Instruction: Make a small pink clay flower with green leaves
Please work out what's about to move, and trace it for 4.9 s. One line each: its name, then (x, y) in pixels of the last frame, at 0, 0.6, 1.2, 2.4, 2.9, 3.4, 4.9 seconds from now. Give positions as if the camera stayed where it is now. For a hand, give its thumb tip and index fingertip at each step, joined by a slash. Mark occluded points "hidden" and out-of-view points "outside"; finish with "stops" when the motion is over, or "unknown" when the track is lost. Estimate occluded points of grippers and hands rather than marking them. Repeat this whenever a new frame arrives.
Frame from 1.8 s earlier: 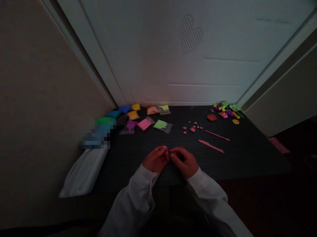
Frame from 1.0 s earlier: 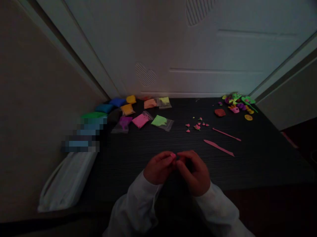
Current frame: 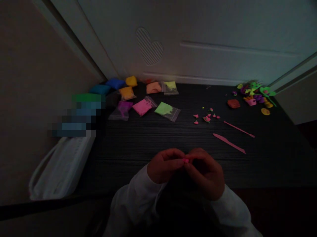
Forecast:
small pink clay flower piece: (186, 161) (186, 157) (186, 159) (185, 161) (182, 166) (180, 168) (180, 165)
left hand: (185, 163)/(185, 160) (184, 161)/(183, 156) (185, 161)/(183, 159) (183, 163)/(184, 161) (181, 165)/(182, 164) stops
right hand: (186, 166)/(186, 160) (186, 163)/(186, 158) (187, 166)/(185, 160) (186, 167)/(185, 161) (189, 167)/(186, 161) (183, 175)/(180, 167) (183, 174)/(180, 164)

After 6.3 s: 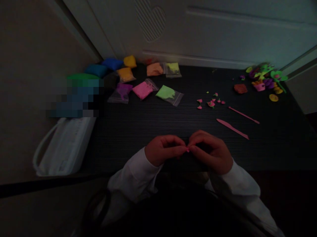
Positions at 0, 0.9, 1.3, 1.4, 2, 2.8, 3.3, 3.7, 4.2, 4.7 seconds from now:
small pink clay flower piece: (188, 150) (187, 150) (187, 151) (188, 151) (187, 150) (186, 141) stops
left hand: (186, 150)/(186, 149) (186, 150)/(186, 150) (186, 150)/(186, 150) (186, 150)/(186, 150) (185, 150)/(185, 149) (185, 141)/(185, 140) (186, 141)/(185, 140) stops
right hand: (191, 150)/(190, 150) (191, 152)/(189, 151) (191, 151)/(189, 150) (192, 150)/(188, 149) (192, 150)/(188, 148) (187, 147)/(187, 137) (191, 147)/(194, 137) (195, 146)/(195, 139) (194, 149)/(192, 141) (195, 150)/(193, 142)

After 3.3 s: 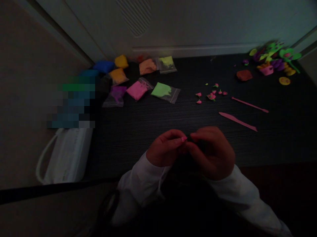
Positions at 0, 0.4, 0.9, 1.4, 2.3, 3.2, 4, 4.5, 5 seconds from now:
small pink clay flower piece: (184, 139) (186, 140) (185, 142) (185, 140) (189, 144) (187, 140) (184, 137) stops
left hand: (184, 141)/(184, 140) (186, 144)/(184, 140) (186, 145)/(185, 142) (185, 144)/(183, 140) (189, 146)/(188, 143) (186, 142)/(185, 141) (184, 141)/(185, 135) (184, 140)/(185, 135) (184, 138)/(185, 136)
right hand: (190, 147)/(191, 137) (195, 146)/(193, 139) (194, 149)/(189, 141) (195, 150)/(191, 142) (195, 143)/(193, 144) (196, 141)/(194, 143) (189, 146)/(189, 135) (189, 144)/(187, 137) (189, 143)/(188, 137)

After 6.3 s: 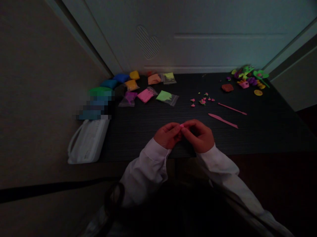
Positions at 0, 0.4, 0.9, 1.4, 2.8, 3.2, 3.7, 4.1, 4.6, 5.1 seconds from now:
small pink clay flower piece: (182, 126) (181, 126) (182, 125) (181, 125) (181, 126) (177, 125) (180, 128) (180, 126) (171, 117) (170, 117)
left hand: (182, 127)/(180, 127) (182, 128)/(180, 127) (180, 129)/(179, 125) (180, 130)/(181, 126) (179, 129)/(180, 128) (175, 128)/(177, 128) (179, 131)/(179, 130) (176, 128)/(177, 127) (161, 97)/(169, 92) (163, 101)/(169, 95)
right hand: (183, 131)/(182, 127) (183, 131)/(182, 127) (183, 129)/(183, 126) (183, 130)/(183, 126) (183, 131)/(181, 127) (183, 132)/(181, 127) (182, 134)/(180, 128) (183, 130)/(181, 128) (172, 117)/(174, 118) (179, 110)/(175, 110)

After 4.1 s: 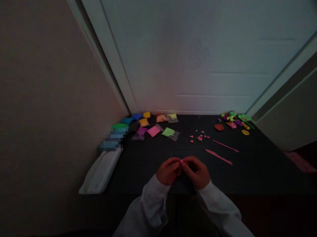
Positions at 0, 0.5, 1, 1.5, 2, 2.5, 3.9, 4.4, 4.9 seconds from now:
small pink clay flower piece: (182, 161) (174, 152) stops
bag of light green clay: (170, 134) (173, 135) (173, 134) (171, 131) (174, 128) (175, 130) (171, 132) (170, 134) (170, 135)
left hand: (178, 163)/(179, 162) (167, 135)/(173, 131) (168, 137)/(173, 132) (168, 133)/(172, 130) (170, 132)/(168, 131) (173, 135)/(173, 136) (171, 132)/(171, 130) (172, 134)/(172, 132) (173, 135)/(172, 135)
right hand: (184, 165)/(182, 163) (176, 152)/(177, 152) (181, 146)/(178, 146) (178, 131)/(173, 123) (177, 132)/(177, 134) (174, 137)/(176, 139) (177, 133)/(175, 130) (176, 135)/(173, 130) (175, 135)/(172, 134)

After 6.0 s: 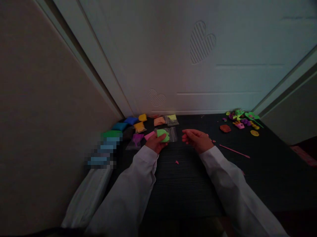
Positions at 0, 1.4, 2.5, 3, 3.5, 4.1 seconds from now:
right hand: (187, 132)/(184, 132) (194, 129)/(195, 134) (195, 128)/(194, 130) (197, 126)/(195, 130) (197, 125)/(194, 129) (199, 125)/(197, 131)

